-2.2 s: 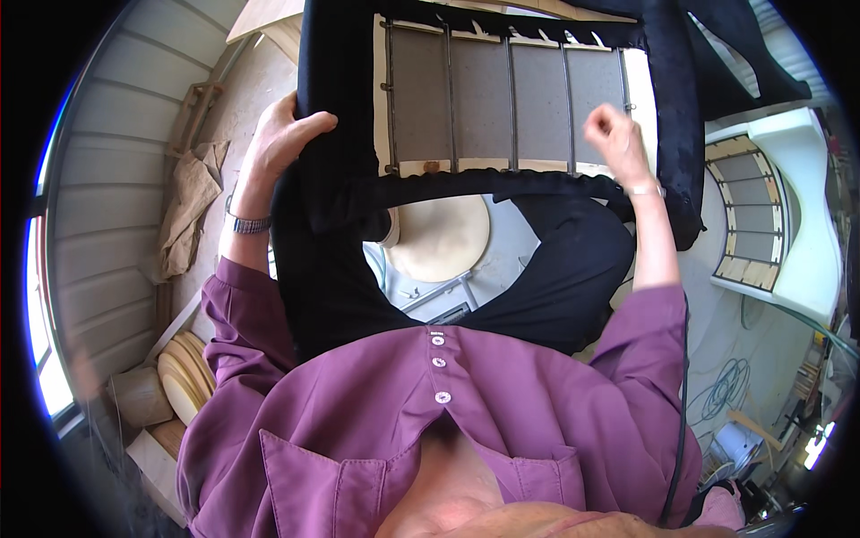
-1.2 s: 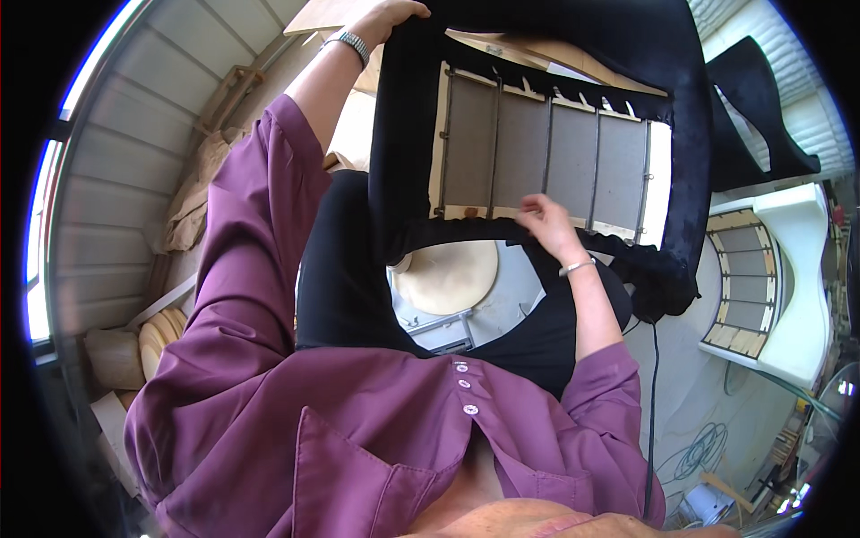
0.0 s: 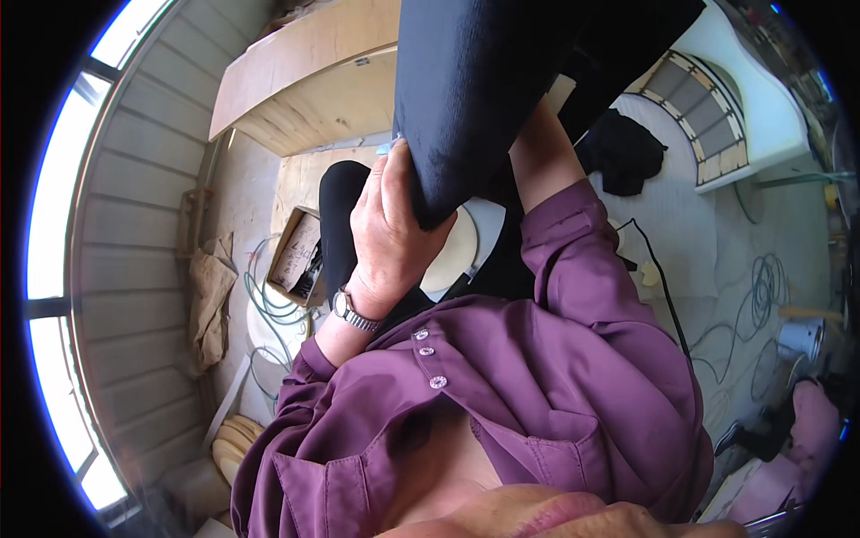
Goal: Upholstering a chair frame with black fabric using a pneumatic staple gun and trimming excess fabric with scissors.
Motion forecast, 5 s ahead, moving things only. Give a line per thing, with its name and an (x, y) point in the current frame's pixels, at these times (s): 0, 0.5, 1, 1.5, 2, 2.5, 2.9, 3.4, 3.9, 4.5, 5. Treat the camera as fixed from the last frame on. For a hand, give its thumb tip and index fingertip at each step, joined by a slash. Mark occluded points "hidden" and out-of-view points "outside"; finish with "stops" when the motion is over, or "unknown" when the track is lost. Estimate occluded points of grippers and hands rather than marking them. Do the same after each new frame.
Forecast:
black upholstered chair back: (511, 74) (621, 79) (611, 70) (643, 107) (648, 125) (681, 145) (688, 157) (695, 173) (670, 167) (637, 187) (659, 109)
left hand: (433, 202)/(404, 142) (545, 173)/(559, 142) (563, 168)/(569, 160) (624, 203)/(626, 201) (551, 113)/(558, 108) (544, 110)/(548, 108) (596, 142)/(601, 139) (682, 223)/(685, 221) (676, 218)/(685, 213) (636, 186)/(657, 175) (640, 213)/(649, 204)

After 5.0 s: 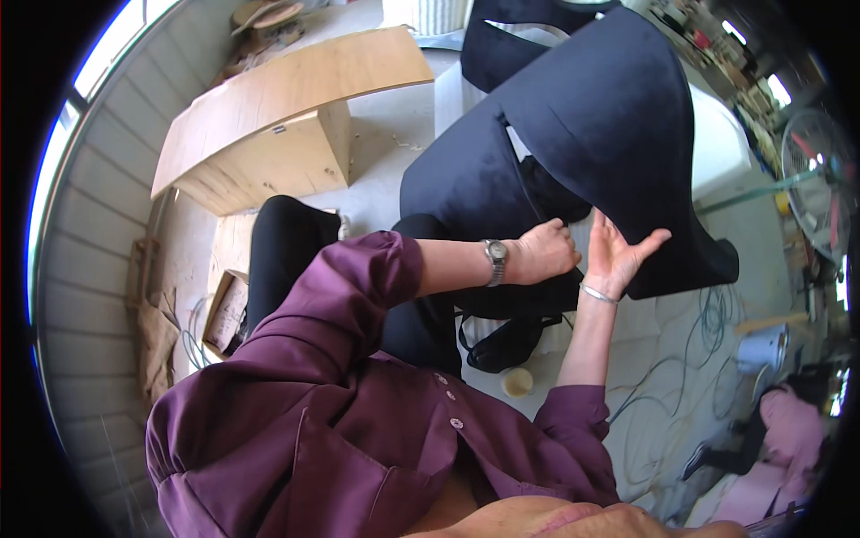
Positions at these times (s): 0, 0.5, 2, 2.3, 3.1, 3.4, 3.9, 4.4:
black upholstered chair back: (564, 155) (444, 53) (496, 52) (484, 45) (497, 54) (498, 68) (492, 47) (505, 57)
left hand: (551, 270)/(560, 259) (458, 241)/(443, 226) (493, 129)/(490, 132) (492, 110)/(488, 115) (509, 89)/(498, 72) (493, 90)/(481, 70) (485, 84)/(485, 69) (471, 140)/(481, 130)
right hand: (671, 235)/(643, 191) (648, 39)/(607, 23) (607, 46)/(600, 48) (591, 28)/(576, 25) (583, 32)/(559, 26) (565, 42)/(557, 51) (514, 71)/(517, 90) (520, 68)/(522, 93)

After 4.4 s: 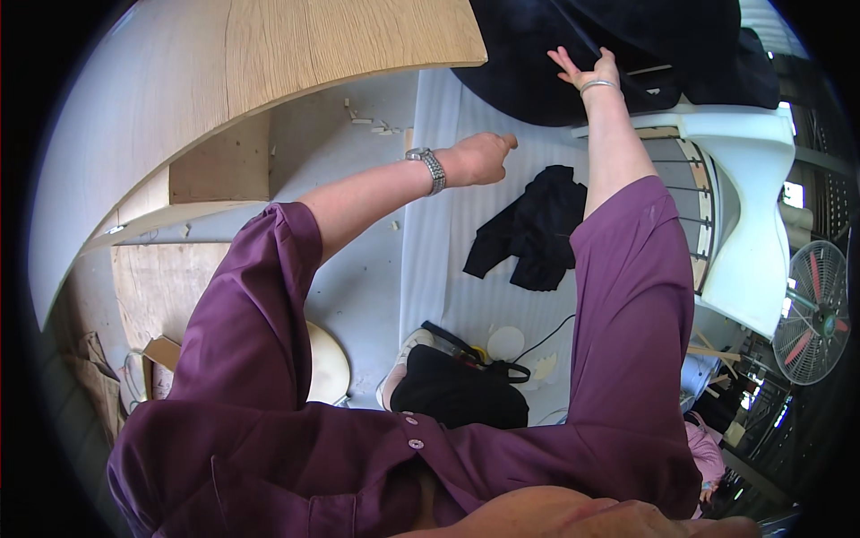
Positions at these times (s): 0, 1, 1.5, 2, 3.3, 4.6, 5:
left hand: (490, 167)/(509, 145) (376, 57)/(419, 14) stops
right hand: (599, 48)/(578, 75) (618, 41)/(606, 63) (617, 43)/(606, 64) (509, 201)/(503, 201) (628, 355)/(622, 353) (763, 317)/(769, 321) (736, 336)/(742, 339)

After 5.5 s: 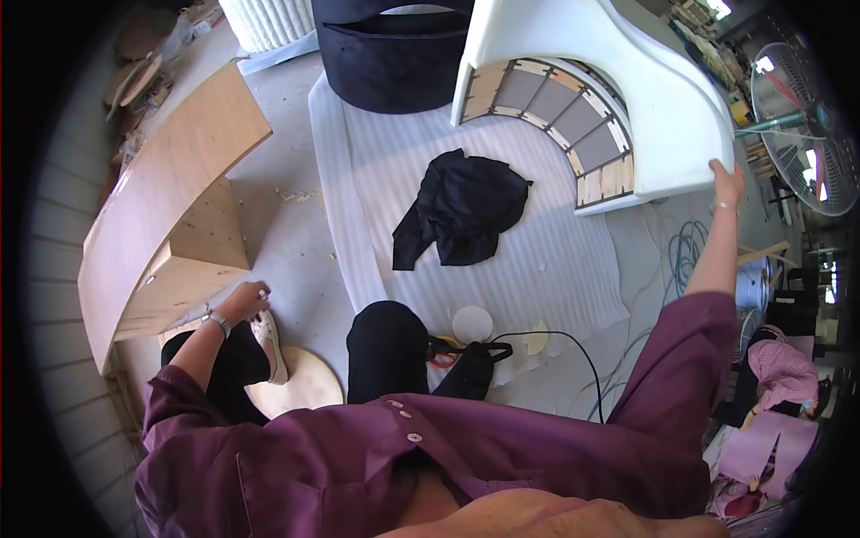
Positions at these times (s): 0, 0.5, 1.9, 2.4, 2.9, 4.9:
white foam-padded chair frame: (598, 101) (583, 146) (556, 171) (533, 173) (524, 187) (271, 228)
left hand: (262, 311)/(263, 300) (433, 84)/(465, 35) (391, 148)/(403, 112) (383, 165)/(390, 133) (380, 191)/(396, 157) unknown
right hand: (703, 154)/(724, 154) (643, 279)/(674, 279) (733, 189)/(714, 172) (600, 168)/(597, 164) (468, 352)/(461, 323) (269, 235)/(188, 224)

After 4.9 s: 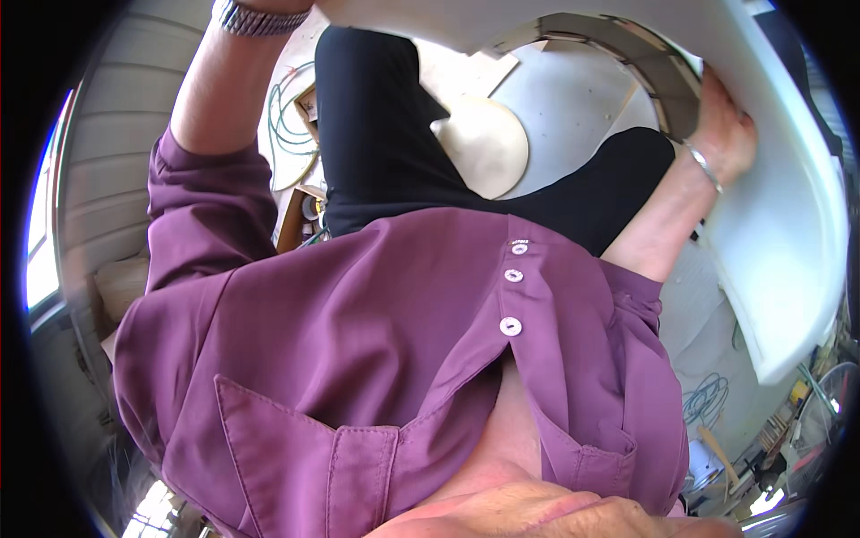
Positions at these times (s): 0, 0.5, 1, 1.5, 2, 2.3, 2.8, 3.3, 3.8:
white foam-padded chair frame: (685, 67) (651, 76) (637, 79) (624, 82) (613, 69) (606, 71) (639, 75) (680, 84) (680, 84)
black fabric cover: (705, 181) (705, 181) (705, 181) (705, 181) (734, 215) (726, 221) (742, 253) (564, 307) (410, 186)
right hand: (759, 96)/(755, 58) (729, 78)/(700, 40) (732, 177)/(713, 156) (666, 286)/(660, 280) (677, 214)/(674, 213) (671, 206)/(669, 207) (779, 312)/(777, 298) (612, 322)/(596, 267) (715, 219)/(706, 214)

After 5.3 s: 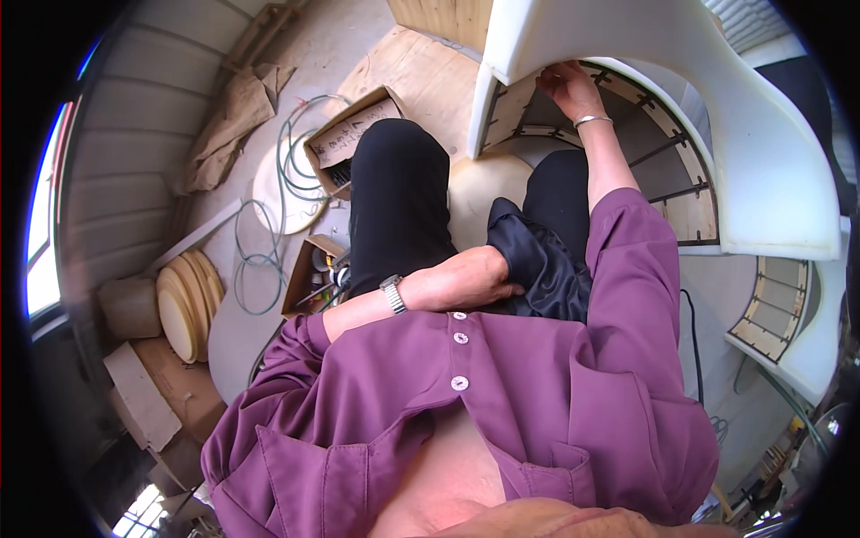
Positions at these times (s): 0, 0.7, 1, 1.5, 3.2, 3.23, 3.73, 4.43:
white foam-padded chair frame: (658, 114) (639, 115) (628, 107) (621, 95) (753, 167) (753, 165) (755, 203) (766, 207)
black fabric cover: (540, 262) (568, 289) (581, 301) (588, 311) (564, 195) (565, 194) (536, 242) (528, 210)
left hand: (518, 292)/(518, 275) (519, 287)/(526, 267) (519, 281)/(527, 268) (512, 275)/(519, 263) (559, 40)/(585, 40) (546, 39)/(575, 39) (644, 75)/(633, 77) outside
right hand: (555, 63)/(556, 48) (701, 160)/(700, 155) (701, 194)/(702, 190) (701, 187)/(707, 185) (741, 185)/(725, 159) (743, 187)/(726, 161) (677, 208)/(738, 137) (739, 201)/(710, 168)

